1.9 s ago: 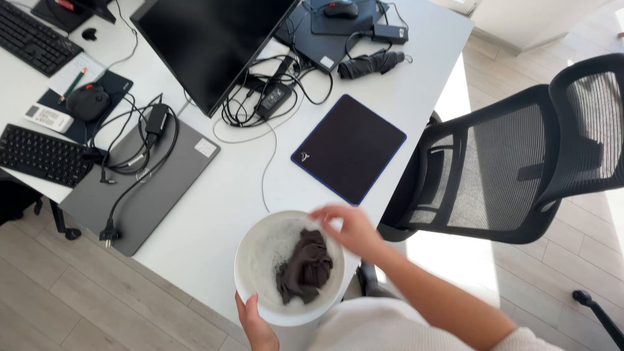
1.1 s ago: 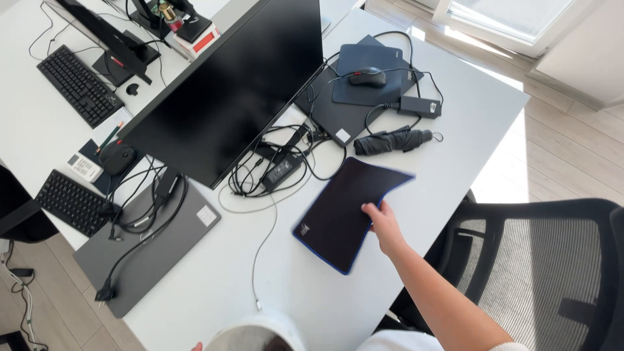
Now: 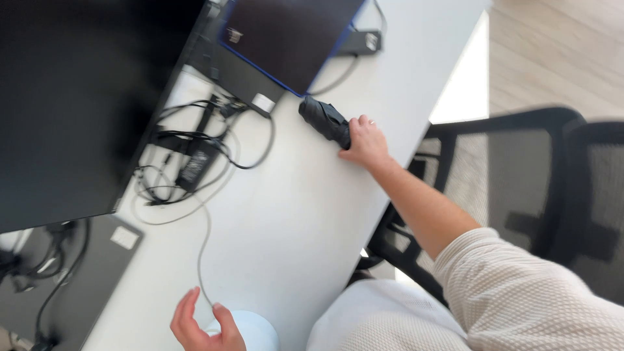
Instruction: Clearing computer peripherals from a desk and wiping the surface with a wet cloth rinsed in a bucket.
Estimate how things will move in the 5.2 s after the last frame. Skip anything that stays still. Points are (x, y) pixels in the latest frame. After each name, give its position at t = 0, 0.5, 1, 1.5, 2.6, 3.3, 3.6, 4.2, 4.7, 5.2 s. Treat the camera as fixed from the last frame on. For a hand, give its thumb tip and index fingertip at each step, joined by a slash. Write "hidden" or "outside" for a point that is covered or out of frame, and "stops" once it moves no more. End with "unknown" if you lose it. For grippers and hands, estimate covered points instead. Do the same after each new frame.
folded black umbrella: (330, 124) (381, 225) hidden hidden hidden hidden hidden hidden hidden hidden
black power adapter with tangled cord: (196, 164) (196, 164) (196, 164) (194, 171) (180, 187) outside outside (6, 218) (79, 208) (79, 208)
thin light grey USB cable: (207, 216) (207, 216) (207, 216) (207, 216) (207, 216) (207, 216) (96, 239) (162, 224) (161, 219) (129, 190)
left hand: (213, 306)/(194, 293) (277, 278)/(270, 260) (250, 310)/(244, 292) outside outside/(171, 339) (136, 286)/(105, 278) (83, 314)/(71, 304) (122, 294)/(117, 296) (53, 289)/(63, 290) outside
right hand: (341, 154)/(354, 130) (383, 199)/(388, 199) (416, 180)/(418, 173) (205, 180)/(162, 153) (174, 251)/(160, 212) outside outside outside outside (165, 232)/(166, 222)

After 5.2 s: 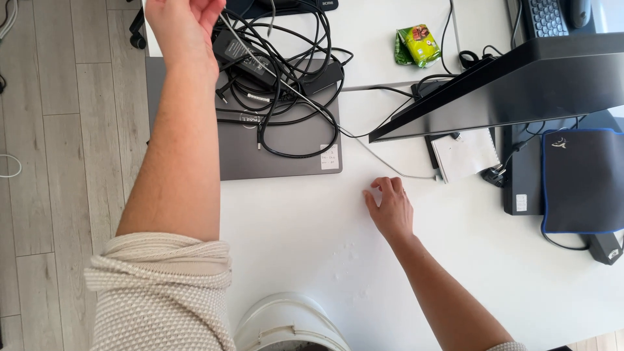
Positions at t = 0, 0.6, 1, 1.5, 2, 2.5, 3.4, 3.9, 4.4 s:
white plastic bucket: (290, 327) (290, 327) (290, 327) outside outside stops
thin light grey USB cable: (307, 99) (294, 91) (283, 101) stops
left hand: outside (204, 105)/(181, 91) outside/(178, 336) outside outside outside outside/(329, 339) (340, 328)/(338, 320) outside
right hand: (369, 192)/(376, 185) (328, 156)/(328, 165) (311, 180)/(298, 182) outside outside/(344, 343) outside (342, 345)/(343, 315) outside outside

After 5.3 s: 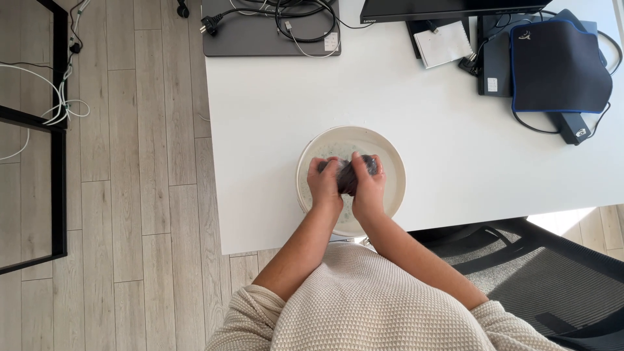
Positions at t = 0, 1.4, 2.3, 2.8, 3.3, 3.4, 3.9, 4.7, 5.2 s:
white plastic bucket: (350, 181) (350, 181) (350, 181) (350, 181) (290, 197) (256, 210) outside outside outside
dark grey cloth: (348, 175) hidden hidden (285, 199) (171, 242) (130, 264) outside outside outside
left hand: (340, 162)/(332, 161) (368, 146)/(354, 172) (353, 142)/(350, 159) (231, 197)/(248, 203) (118, 262)/(125, 265) (70, 286)/(76, 290) outside outside outside
right hand: (352, 156)/(358, 161) (385, 73)/(376, 67) (332, 162)/(324, 167) (361, 146)/(367, 126) (322, 173)/(331, 173) (290, 198)/(295, 193) (43, 250)/(57, 238) outside outside

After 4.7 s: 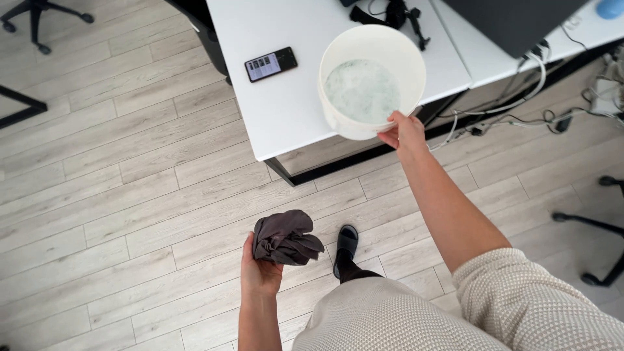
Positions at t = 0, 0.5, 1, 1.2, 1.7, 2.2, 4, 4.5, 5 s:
white plastic bucket: (371, 82) (356, 51) (356, 51) (356, 51) hidden hidden hidden hidden hidden
dark grey cloth: (286, 238) (280, 217) (361, 253) (385, 311) outside outside outside outside outside
left hand: (252, 235)/(262, 231) (256, 203)/(274, 201) (340, 253)/(346, 233) (363, 284)/(372, 278) outside outside unknown
right hand: (389, 119)/(397, 120) (364, 85)/(370, 97) (366, 265)/(374, 261) (385, 329)/(398, 328) outside outside outside outside outside

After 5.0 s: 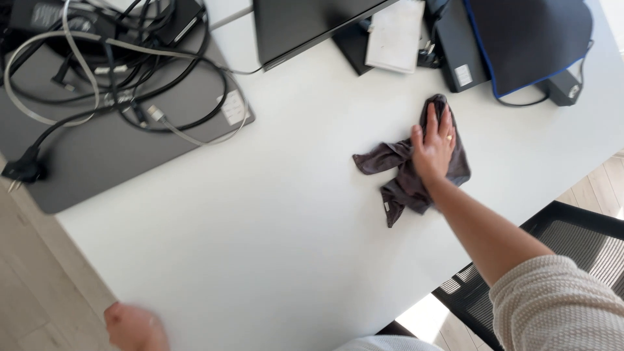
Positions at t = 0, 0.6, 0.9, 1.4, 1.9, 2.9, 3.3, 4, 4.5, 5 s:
dark grey cloth: (417, 168) (206, 305) (391, 242) (335, 341) outside (134, 256) outside (419, 309) (462, 256) (424, 165)
left hand: (114, 313)/(126, 305) (151, 338)/(142, 328) outside outside outside outside outside outside outside (409, 310)/(408, 297)
right hand: (410, 130)/(425, 106) (181, 332)/(141, 311) (380, 229)/(374, 202) (313, 338)/(308, 301) outside (93, 272)/(61, 255) outside (417, 330)/(395, 315) (456, 288)/(444, 250) (409, 170)/(403, 148)

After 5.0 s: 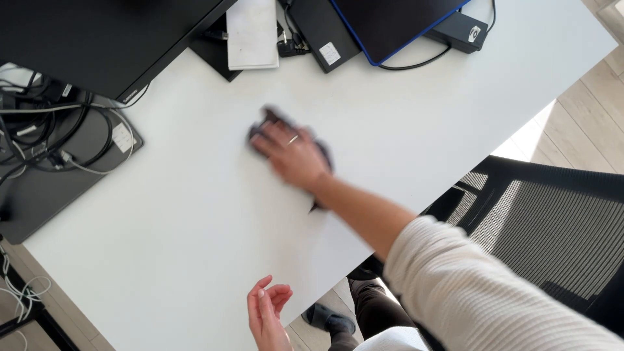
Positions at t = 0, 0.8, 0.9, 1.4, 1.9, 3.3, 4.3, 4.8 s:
dark grey cloth: (290, 154) (412, 195) (370, 229) outside outside outside outside outside
left hand: (259, 293)/(272, 281) outside outside outside outside outside outside/(468, 23) (438, 0)/(409, 25)
right hand: (276, 162)/(258, 144) (388, 194)/(397, 170) (346, 231)/(352, 206) outside outside outside outside outside

